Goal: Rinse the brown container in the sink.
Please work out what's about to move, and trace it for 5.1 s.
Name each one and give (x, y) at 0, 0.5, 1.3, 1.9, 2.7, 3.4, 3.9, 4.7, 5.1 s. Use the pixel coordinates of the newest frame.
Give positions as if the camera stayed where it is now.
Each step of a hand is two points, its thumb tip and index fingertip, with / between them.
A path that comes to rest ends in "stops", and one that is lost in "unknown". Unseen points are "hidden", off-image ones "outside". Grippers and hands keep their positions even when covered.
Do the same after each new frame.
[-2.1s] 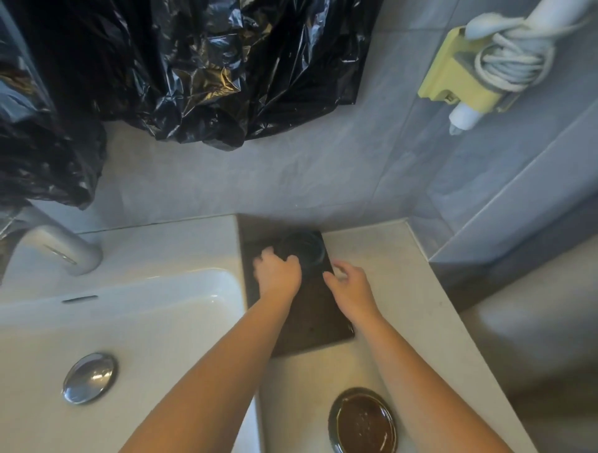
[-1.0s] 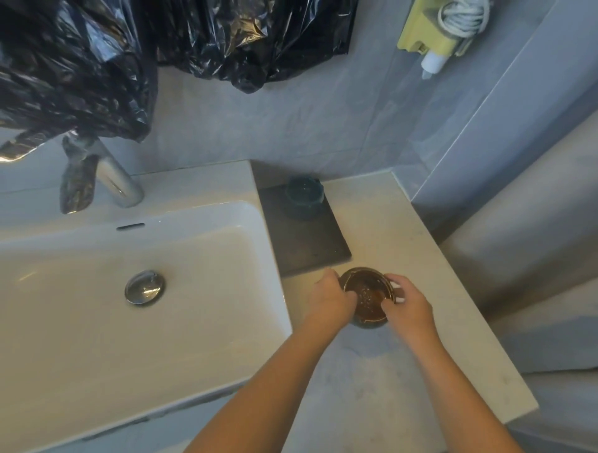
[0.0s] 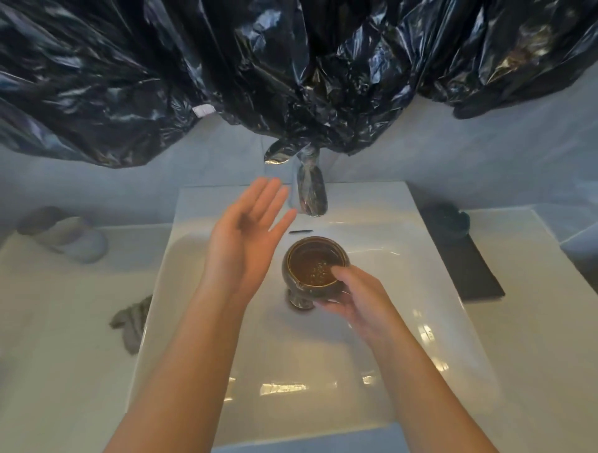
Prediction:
brown round ceramic container: (316, 267) (311, 258) (302, 263) (308, 267) (305, 268) (309, 268) (305, 269) (310, 273) (306, 260)
chrome faucet lever: (285, 149) (293, 137) stops
left hand: (255, 198)/(268, 182) (270, 163)/(283, 142) (306, 297)/(298, 293) (323, 289)/(319, 288) (296, 245)/(317, 250) (295, 243)/(319, 255) (294, 242)/(321, 256) (283, 242)/(300, 253) (311, 255)/(287, 230)
right hand: (331, 271)/(323, 265) (326, 262)/(315, 256) (314, 260)/(305, 257) (316, 240)/(299, 243) (304, 243)/(294, 250) (308, 242)/(299, 248) (305, 245)/(292, 241) (321, 244)/(305, 255) (328, 235)/(311, 247)

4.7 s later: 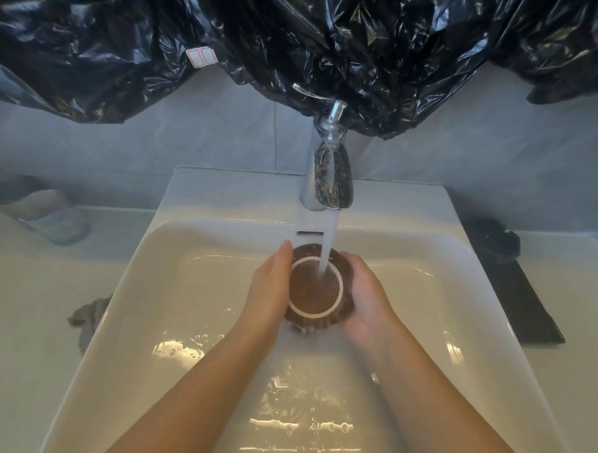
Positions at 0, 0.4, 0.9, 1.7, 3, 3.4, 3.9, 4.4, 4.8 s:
brown round ceramic container: (318, 286) (315, 269) (318, 274) (324, 269) (329, 279) (318, 271) (318, 269) (326, 281) (319, 285)
left hand: (288, 242)/(308, 260) (323, 263)/(295, 228) (282, 232)/(297, 251) (333, 287)/(342, 287) (327, 318)/(351, 289) (308, 275)/(317, 263) (284, 287)/(300, 249) (305, 259)/(307, 256) (294, 262)/(296, 246)
right hand: (336, 251)/(315, 262) (346, 240)/(323, 253) (340, 245)/(315, 251) (335, 238)/(305, 253) (347, 245)/(314, 254) (318, 282)/(309, 253) (326, 278)/(324, 234) (341, 257)/(336, 243) (331, 254)/(309, 248)

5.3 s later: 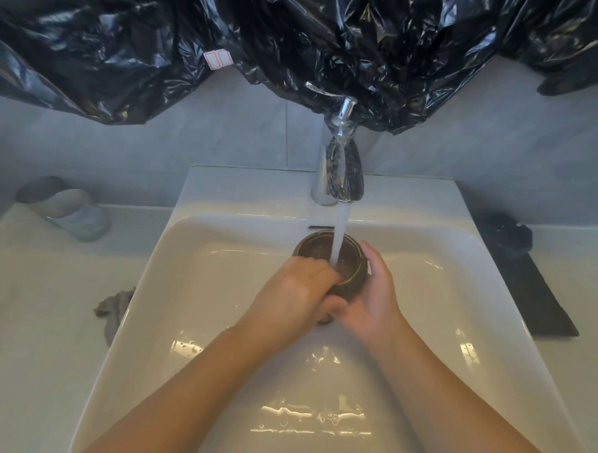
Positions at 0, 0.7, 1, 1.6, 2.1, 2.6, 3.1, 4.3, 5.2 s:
brown round ceramic container: (332, 266) (324, 272) (320, 274) (336, 267) (331, 269) (337, 268) (338, 263) (342, 274) (332, 259)
left hand: (342, 296)/(329, 289) (342, 304)/(348, 269) (331, 309)/(335, 270) (331, 307)/(317, 295) (342, 306)/(324, 282) (344, 311)/(320, 288) (350, 290)/(334, 287) (355, 316)/(362, 286) (309, 228)/(318, 229)
right hand: (355, 243)/(319, 246) (341, 242)/(308, 249) (337, 241)/(306, 251) (361, 236)/(323, 240) (353, 237)/(316, 243) (359, 235)/(322, 242) (363, 236)/(320, 239) (365, 240)/(318, 246) (356, 241)/(324, 239)

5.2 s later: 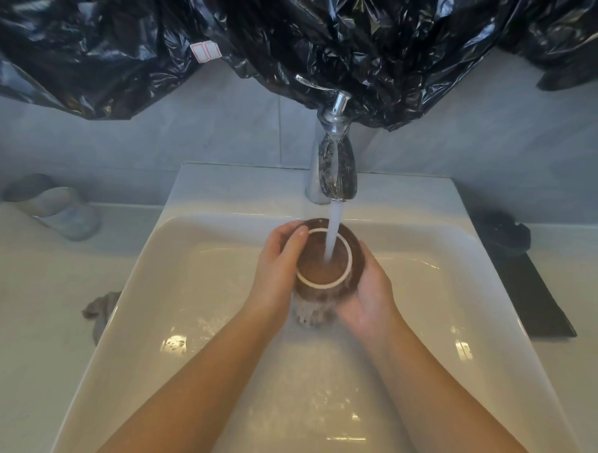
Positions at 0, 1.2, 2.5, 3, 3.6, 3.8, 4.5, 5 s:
brown round ceramic container: (326, 260) (323, 271) (324, 268) (328, 263) (328, 274) (331, 265) (327, 268) (320, 274)
left hand: (302, 227)/(312, 228) (297, 246)/(300, 255) (330, 300)/(312, 291) (316, 295)/(315, 283) (331, 314)/(349, 271) (320, 296)/(330, 282) (325, 303)/(343, 285) (343, 306)/(329, 266)
right hand: (351, 240)/(318, 238) (334, 252)/(329, 239) (345, 239)/(306, 241) (353, 237)/(309, 240) (354, 238)/(314, 249) (365, 237)/(318, 242) (354, 242)/(307, 247) (344, 244)/(308, 251)

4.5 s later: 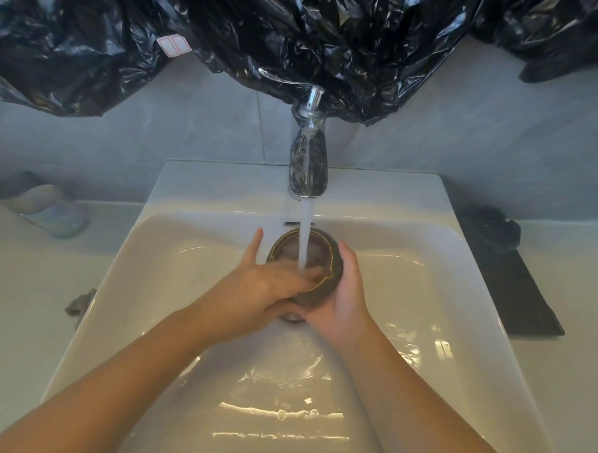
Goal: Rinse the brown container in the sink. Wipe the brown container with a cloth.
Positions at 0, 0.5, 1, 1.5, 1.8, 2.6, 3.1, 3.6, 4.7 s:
brown round ceramic container: (306, 265) (298, 271) (301, 269) (299, 269) (293, 275) (298, 269) (287, 262) (271, 280) (268, 283)
chrome faucet lever: (286, 79) (286, 79) (286, 79) (286, 79) (286, 79) (286, 79) (265, 103) stops
left hand: (302, 301)/(321, 282) (319, 304)/(308, 263) (304, 313)/(300, 269) (311, 306)/(296, 291) (259, 227)/(291, 254) (305, 256)/(306, 259) (276, 226)/(296, 230) (264, 336)/(284, 320) (239, 276)/(243, 249)
right hand: (335, 239)/(288, 244) (324, 241)/(286, 248) (326, 238)/(282, 246) (328, 239)/(284, 249) (313, 235)/(289, 245) (318, 132)/(297, 56) (292, 150)/(253, 115) (282, 289)/(298, 260) (276, 302)/(271, 269)

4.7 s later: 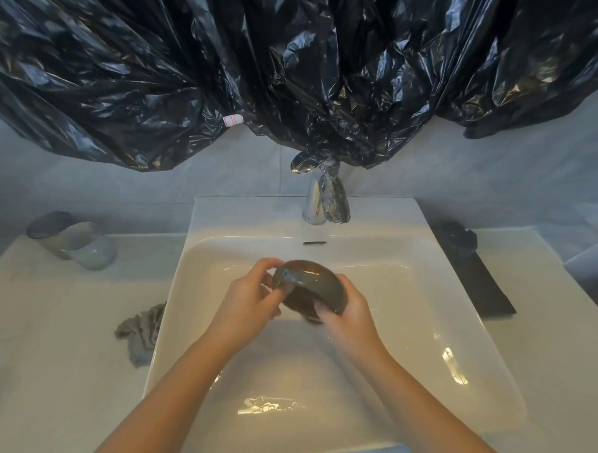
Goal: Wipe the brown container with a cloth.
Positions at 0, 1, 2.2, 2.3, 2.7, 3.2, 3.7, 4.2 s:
brown round ceramic container: (309, 289) (305, 291) (333, 275) (333, 271) (334, 281) (334, 281) (336, 277) (329, 273)
gray cloth: (142, 333) (172, 255) (316, 271) (333, 282) (341, 291) (338, 289) (339, 282) (322, 302)
left hand: (287, 285)/(289, 264) (166, 264)/(165, 245) (323, 272)/(312, 253) (341, 296)/(335, 267) (349, 313)/(341, 283) (352, 305)/(345, 280) (352, 290)/(351, 278) (330, 272)/(332, 268)
right hand: (313, 304)/(312, 278) (313, 296)/(305, 288) (338, 253)/(330, 266) (336, 249)/(327, 263) (334, 257)/(327, 277) (344, 257)/(320, 267) (345, 256)/(320, 264) (327, 272)/(323, 241)

